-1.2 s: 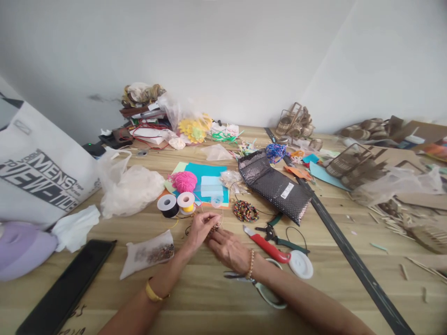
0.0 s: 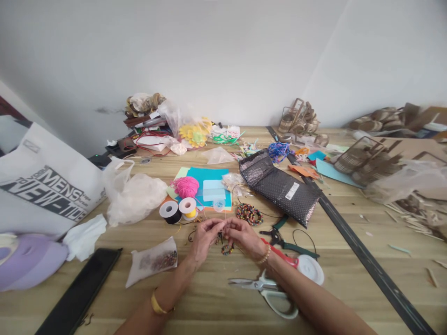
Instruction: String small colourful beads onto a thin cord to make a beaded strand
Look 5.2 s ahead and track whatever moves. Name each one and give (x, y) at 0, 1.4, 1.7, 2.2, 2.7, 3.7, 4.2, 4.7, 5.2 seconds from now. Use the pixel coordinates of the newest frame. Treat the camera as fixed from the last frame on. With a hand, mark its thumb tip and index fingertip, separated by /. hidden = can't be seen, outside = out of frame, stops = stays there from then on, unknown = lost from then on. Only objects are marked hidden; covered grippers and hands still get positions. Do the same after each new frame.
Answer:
left hand: (225, 224)/(225, 225) (214, 215)/(226, 218) (217, 217)/(229, 220) (220, 220)/(224, 222) (227, 228)/(226, 231) (223, 223)/(220, 227) (222, 224)/(221, 227) (224, 225)/(222, 228) (226, 227)/(225, 228)
right hand: (222, 234)/(222, 230) (222, 237)/(218, 239) (222, 237)/(219, 242) (230, 225)/(228, 227) (230, 229)/(227, 231) stops

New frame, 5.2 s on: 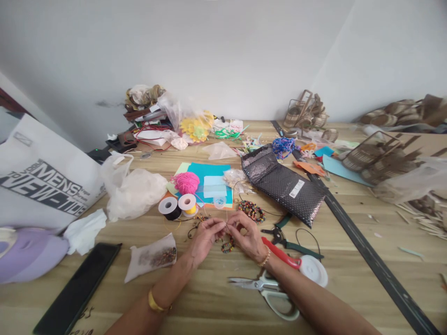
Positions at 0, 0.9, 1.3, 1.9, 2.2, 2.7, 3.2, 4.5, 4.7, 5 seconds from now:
left hand: (226, 225)/(225, 226) (225, 224)/(227, 229) (224, 222)/(225, 226) (223, 224)/(225, 227) (218, 230)/(222, 233) (220, 233)/(221, 240) (214, 232)/(219, 238) (211, 239)/(218, 238) (213, 239)/(216, 239) (214, 236)/(215, 240)
right hand: (228, 226)/(228, 229) (227, 228)/(223, 223) (227, 227)/(225, 225) (230, 221)/(230, 224) (229, 222)/(228, 224) (233, 216)/(232, 217) stops

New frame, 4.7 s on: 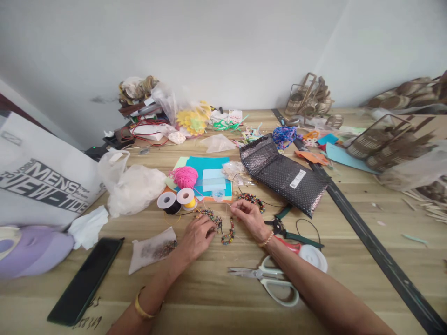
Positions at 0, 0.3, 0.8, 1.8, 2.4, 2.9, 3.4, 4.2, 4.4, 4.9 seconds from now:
left hand: (213, 231)/(215, 231) (213, 229)/(214, 232) (212, 227)/(215, 229) (207, 220)/(211, 221) (211, 220)/(215, 221) (213, 220)/(215, 222) (212, 219)/(214, 222) (216, 216)/(215, 218) (217, 218)/(216, 219) (218, 219)/(217, 220)
right hand: (231, 209)/(233, 211) (231, 208)/(233, 211) (232, 207)/(233, 210) (231, 208)/(233, 212) (230, 209)/(231, 213) (234, 205)/(236, 209) (233, 205)/(235, 210) (228, 214)/(229, 218) (225, 220)/(226, 224) (224, 222)/(225, 225)

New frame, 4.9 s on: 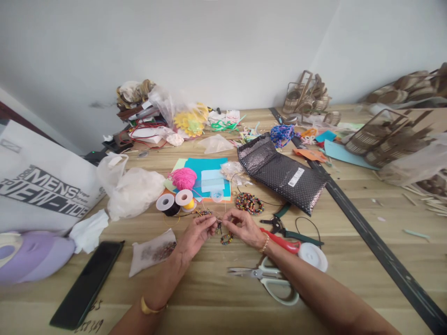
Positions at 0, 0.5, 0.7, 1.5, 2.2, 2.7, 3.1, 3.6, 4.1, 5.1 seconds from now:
left hand: (217, 220)/(216, 220) (218, 220)/(217, 220) (219, 221)/(218, 220) (221, 220)/(220, 226) (222, 220)/(220, 222) (221, 221)/(222, 225) (222, 219)/(222, 223) (228, 230)/(230, 233) (222, 222)/(224, 227) (223, 219)/(226, 218)
right hand: (223, 222)/(224, 226) (222, 223)/(223, 226) (222, 223)/(223, 226) (220, 224)/(221, 227) (225, 218)/(222, 211) (223, 221)/(220, 221) (226, 220)/(224, 223) (238, 215)/(239, 217) (237, 219)/(236, 223) (229, 218)/(227, 221)

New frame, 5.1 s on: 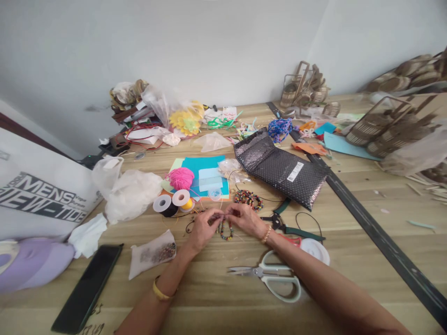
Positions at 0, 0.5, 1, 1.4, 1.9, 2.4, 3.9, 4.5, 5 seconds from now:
left hand: (222, 218)/(224, 217) (221, 215)/(224, 214) (221, 215)/(224, 214) (220, 216)/(225, 214) (221, 216)/(224, 214) (228, 230)/(228, 227) (218, 241)/(220, 245) (225, 250)/(230, 248) (221, 246)/(232, 248)

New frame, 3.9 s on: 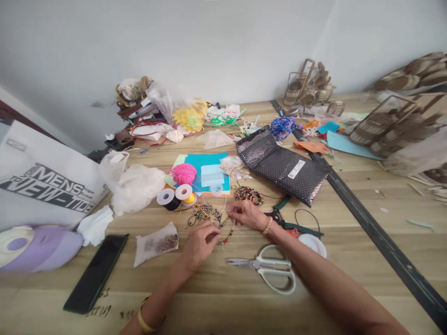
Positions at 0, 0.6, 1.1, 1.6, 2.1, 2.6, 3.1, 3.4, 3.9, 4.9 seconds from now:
left hand: (218, 234)/(221, 237) (226, 242)/(230, 241) (222, 239)/(231, 240) (226, 242)/(232, 240) (223, 241)/(229, 242) (223, 241)/(229, 244) (221, 242)/(226, 245) (220, 243)/(226, 246) (218, 241)/(223, 245) (213, 277)/(219, 247)

